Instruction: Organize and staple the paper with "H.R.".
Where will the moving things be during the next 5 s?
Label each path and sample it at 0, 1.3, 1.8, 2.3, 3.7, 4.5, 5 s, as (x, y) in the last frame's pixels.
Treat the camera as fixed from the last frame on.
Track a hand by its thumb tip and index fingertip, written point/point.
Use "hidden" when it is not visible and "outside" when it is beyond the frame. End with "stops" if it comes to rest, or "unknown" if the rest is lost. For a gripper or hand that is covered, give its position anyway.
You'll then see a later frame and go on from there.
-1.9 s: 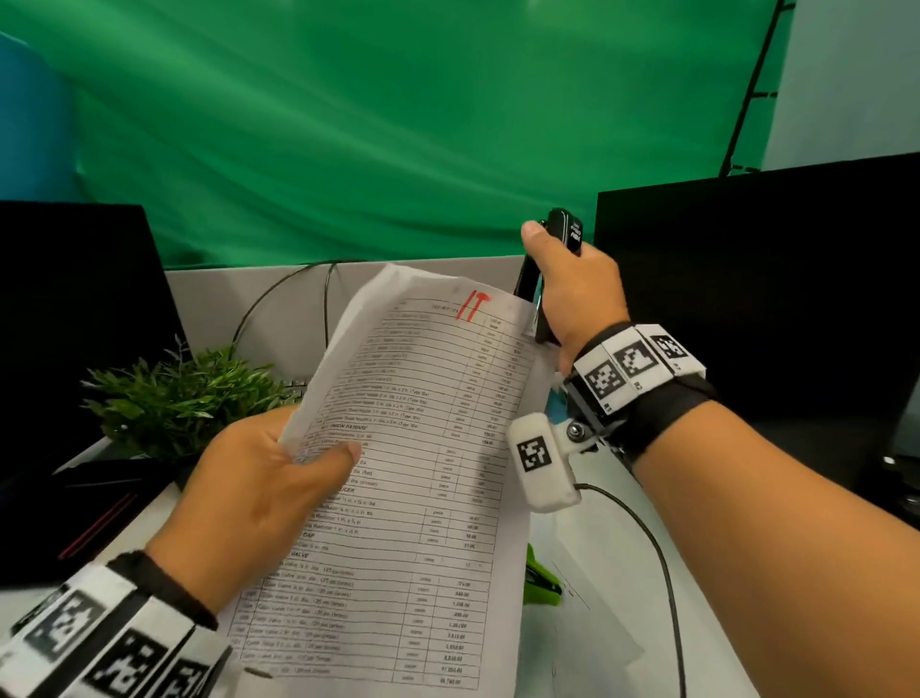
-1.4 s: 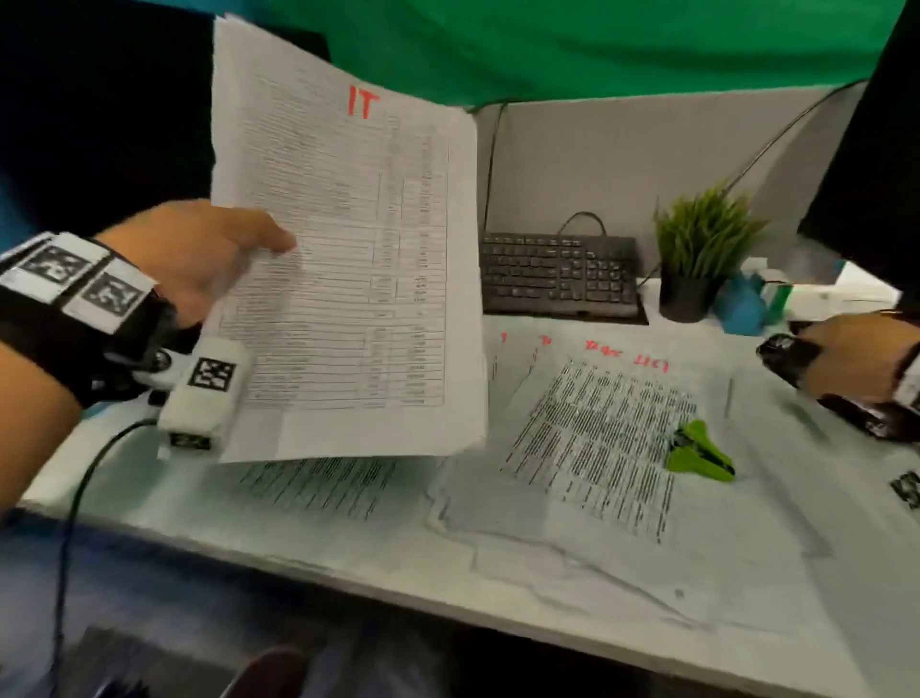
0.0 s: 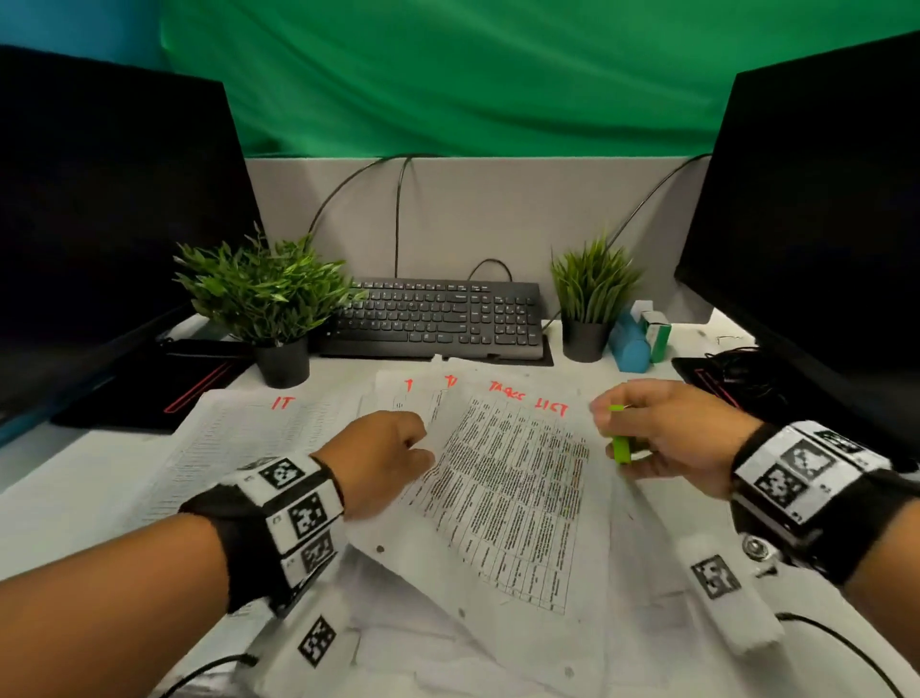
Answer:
papers marked "TASK LIST": (503, 496) (499, 313) (496, 416) (516, 443) (483, 441) (454, 422) (460, 419)
green staple remover: (620, 435) hidden (533, 423) (474, 467) (459, 463) (523, 484) (562, 496)
left hand: (428, 449)/(405, 463) (344, 252)/(350, 257) (402, 439)/(402, 429) (432, 469)/(442, 446) (430, 465)/(438, 448) (430, 426)/(437, 398) (446, 434)/(435, 405)
right hand: (591, 422)/(589, 421) (662, 141)/(681, 165) (479, 461)/(500, 429) (452, 503)/(451, 464) (433, 483)/(453, 467) (430, 435)/(441, 438) (463, 437)/(463, 443)

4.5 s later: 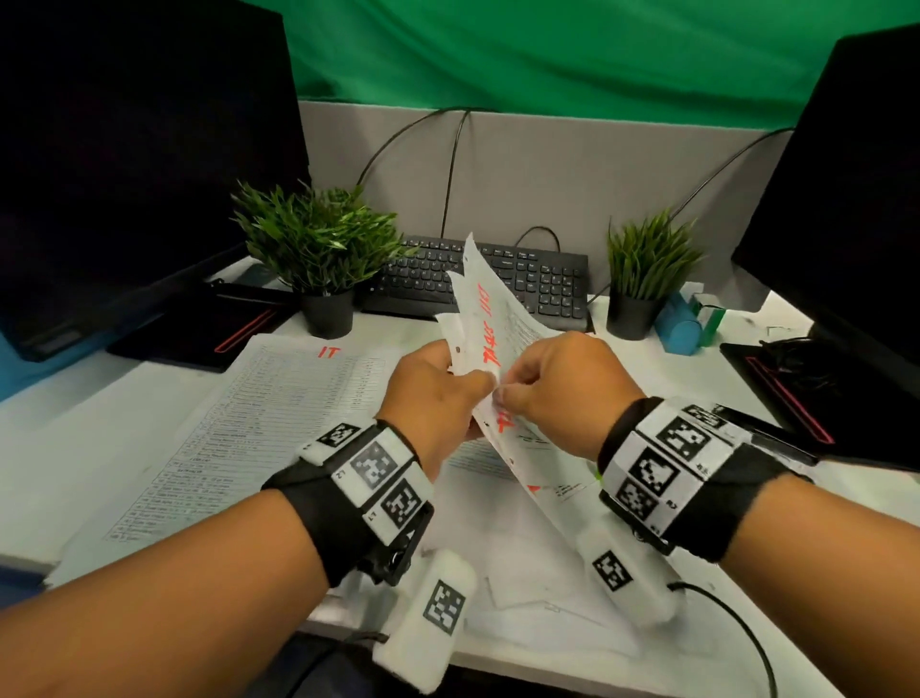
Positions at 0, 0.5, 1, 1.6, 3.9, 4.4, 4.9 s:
papers marked "TASK LIST": (517, 381) (523, 379) (524, 391) (506, 407) (538, 366) (536, 206) (559, 150)
green staple remover: (530, 458) (559, 479) stops
left hand: (488, 384)/(495, 358) (504, 393)/(493, 365) (481, 398)/(472, 370) (481, 397)/(487, 396) unknown
right hand: (489, 393)/(499, 398) (522, 398)/(524, 403) (529, 384)/(535, 385) (495, 405)/(497, 407) (553, 351)/(512, 333) (665, 118)/(670, 97) (697, 64)/(677, 41)

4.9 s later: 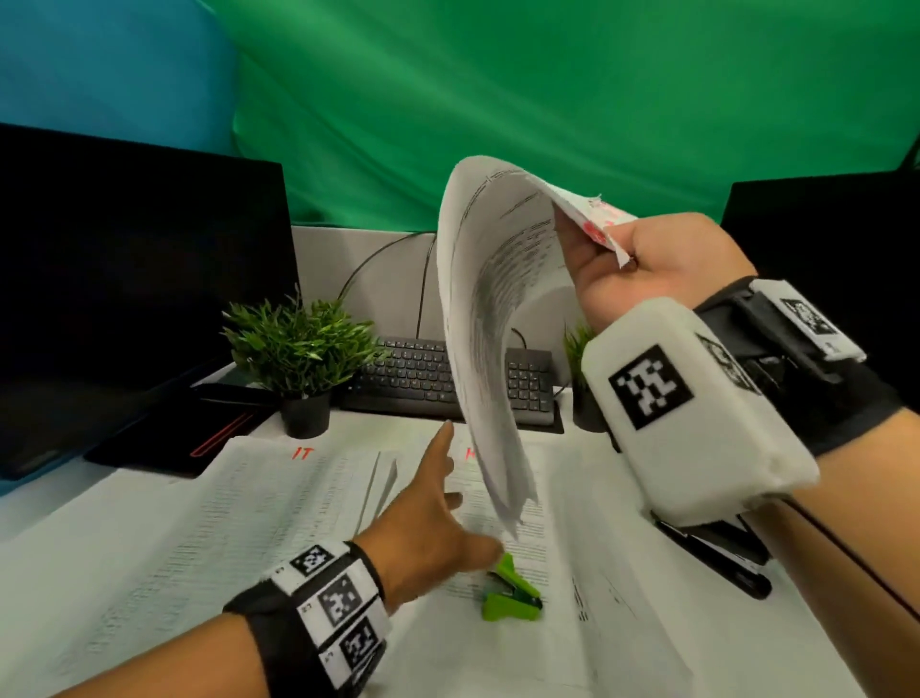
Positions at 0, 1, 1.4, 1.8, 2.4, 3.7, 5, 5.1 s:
papers marked "TASK LIST": (496, 288) (514, 313) (442, 287) (336, 342) (465, 471) (505, 556) (522, 531) (522, 532)
green staple remover: (510, 591) (510, 591) (510, 591) (510, 591) (665, 381) (483, 578) (466, 591) (464, 590)
left hand: (511, 560)/(462, 425) (433, 221)/(410, 237) (362, 155)/(365, 150) (258, 227)/(251, 221) (349, 449)/(330, 446) (416, 554)/(429, 550) (446, 579)/(455, 568) (450, 577)/(452, 568)
right hand: (593, 230)/(578, 212) (546, 221)/(577, 149) (555, 229)/(553, 198) (543, 558)/(506, 497) (653, 389)/(648, 375) (474, 613)/(466, 568) (453, 604)/(460, 556) (453, 597)/(458, 552)

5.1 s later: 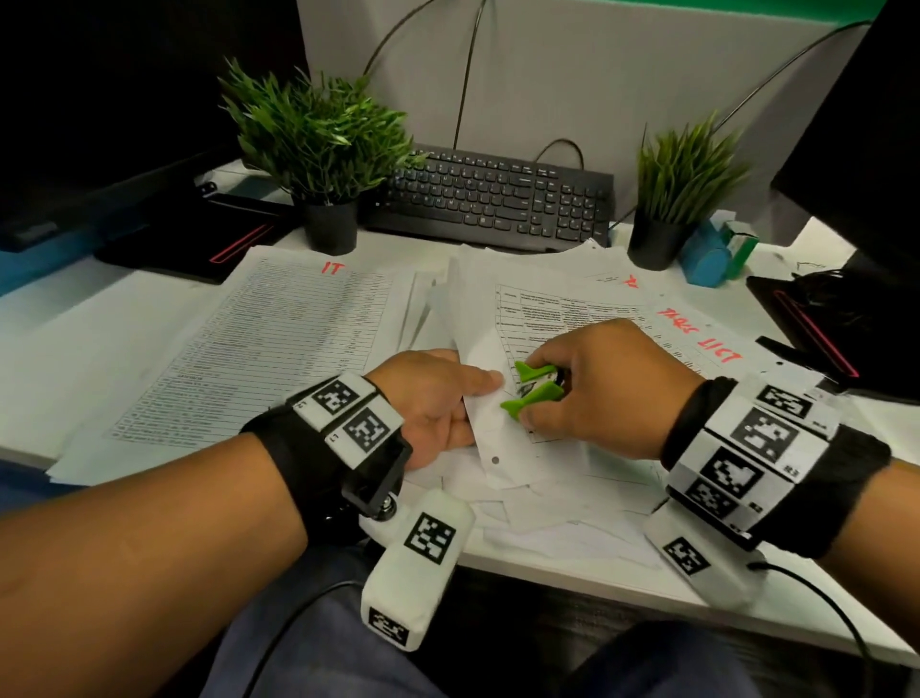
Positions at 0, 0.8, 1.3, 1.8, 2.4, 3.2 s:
papers marked "TASK LIST": (589, 345) (579, 322) (545, 351) (558, 316) (543, 342) (538, 340)
green staple remover: (532, 390) (528, 386) (589, 343) (608, 359) (636, 383) (636, 383)
left hand: (504, 386)/(508, 377) (506, 382)/(509, 377) (490, 370)/(497, 361) (500, 340)/(501, 338) (528, 347)/(517, 328) (517, 343)/(499, 332)
right hand: (512, 401)/(515, 363) (511, 398)/(528, 386) (564, 368)/(574, 333) (510, 348)/(510, 356) (526, 353)/(533, 355) (552, 331)/(560, 331)

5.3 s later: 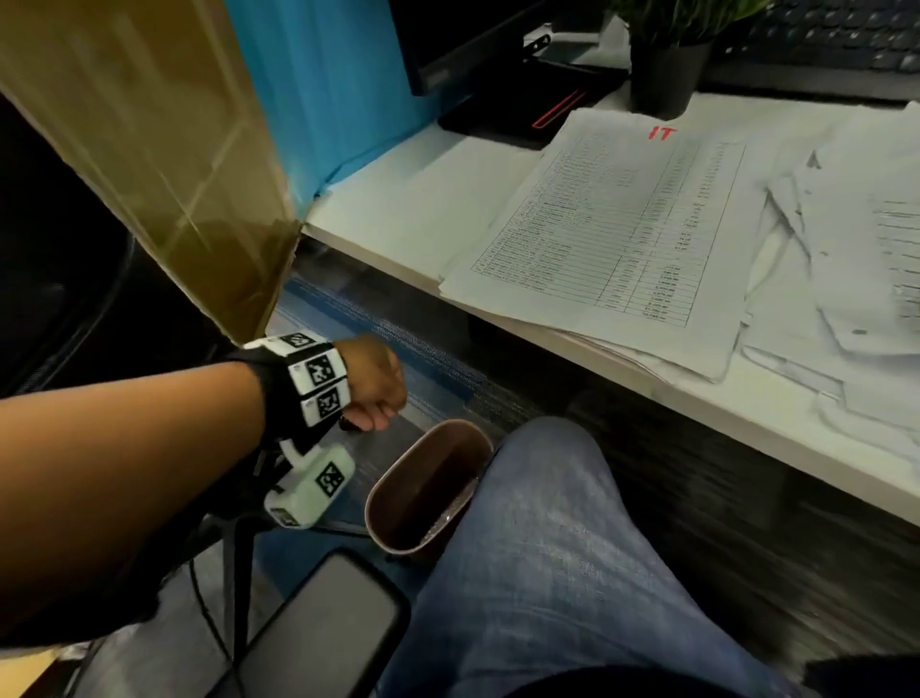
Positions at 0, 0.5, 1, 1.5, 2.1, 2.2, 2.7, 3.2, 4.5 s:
papers marked "TASK LIST": (870, 237) (870, 237) (870, 237) (870, 237) outside outside outside outside outside

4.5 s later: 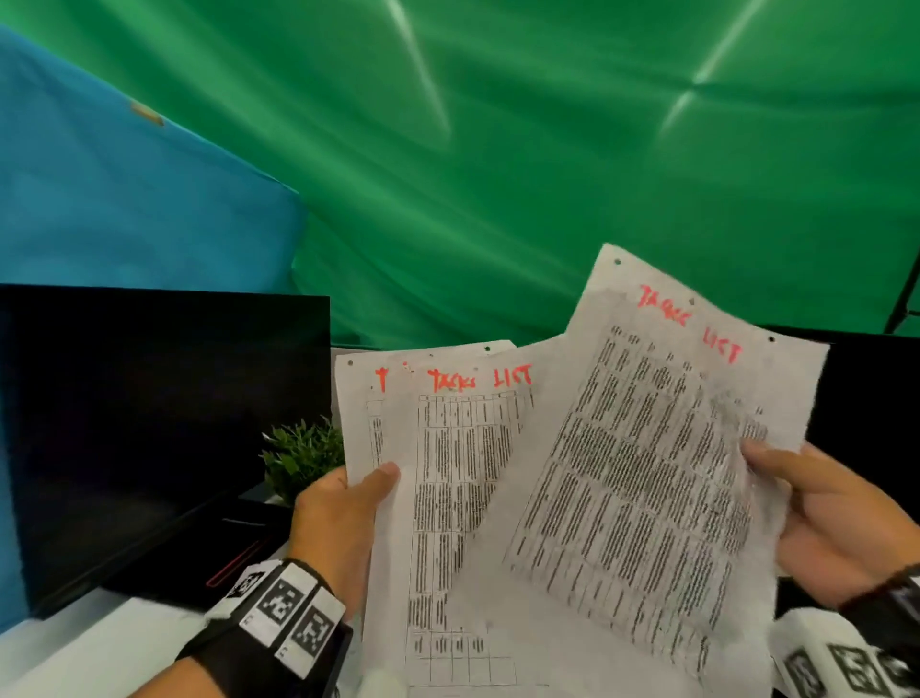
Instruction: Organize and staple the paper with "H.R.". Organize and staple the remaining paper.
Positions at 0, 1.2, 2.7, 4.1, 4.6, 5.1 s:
black stapler: hidden hidden outside (794, 465) (770, 606) outside
papers marked "TASK LIST": (575, 496) (533, 525) (492, 553) (583, 593) (505, 595) outside
left hand: (393, 470)/(398, 467) (444, 490)/(457, 486) (432, 443)/(422, 457) (549, 472)/(521, 484) (409, 502)/(409, 506) (160, 615)/(161, 628)
right hand: (745, 452)/(718, 419) (595, 499)/(602, 465) outside (816, 401)/(781, 428) (698, 434)/(683, 454) outside/(704, 656)

